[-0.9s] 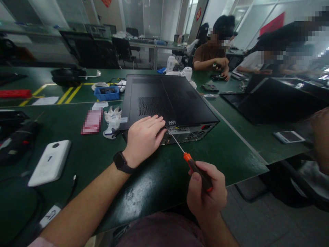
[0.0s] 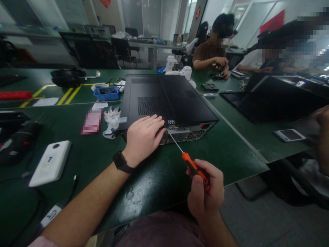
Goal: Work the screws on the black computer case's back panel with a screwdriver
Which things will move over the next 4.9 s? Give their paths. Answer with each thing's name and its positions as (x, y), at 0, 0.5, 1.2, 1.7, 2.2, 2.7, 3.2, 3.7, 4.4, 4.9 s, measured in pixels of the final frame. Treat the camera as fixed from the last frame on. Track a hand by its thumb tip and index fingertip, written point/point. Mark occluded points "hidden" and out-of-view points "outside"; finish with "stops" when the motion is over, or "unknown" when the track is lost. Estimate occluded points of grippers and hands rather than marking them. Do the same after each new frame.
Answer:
left hand: (164, 128)/(166, 123) (164, 128)/(166, 123) (164, 129)/(166, 123) (164, 128)/(165, 123) (165, 129)/(165, 123) (164, 128)/(166, 123) (164, 128)/(166, 122) (164, 128)/(168, 127) (165, 127)/(168, 128) (166, 129)/(169, 130)

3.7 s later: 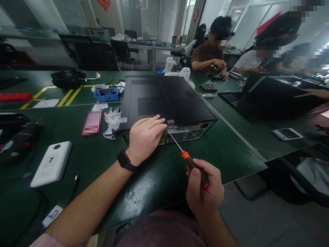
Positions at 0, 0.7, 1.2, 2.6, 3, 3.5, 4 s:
orange and black screwdriver: (188, 159) (187, 159) (191, 161) (167, 177) stops
left hand: (164, 128)/(167, 127) (165, 127)/(168, 127) (166, 129)/(168, 129) (140, 173)/(143, 167) (140, 173)/(143, 166) (139, 174)/(142, 167) (135, 172)/(138, 165)
right hand: (192, 169)/(193, 160) (191, 170)/(191, 161) (197, 171)/(197, 162) (176, 181)/(171, 179) (176, 180)/(171, 178) (174, 180)/(169, 178) (174, 180)/(168, 177)

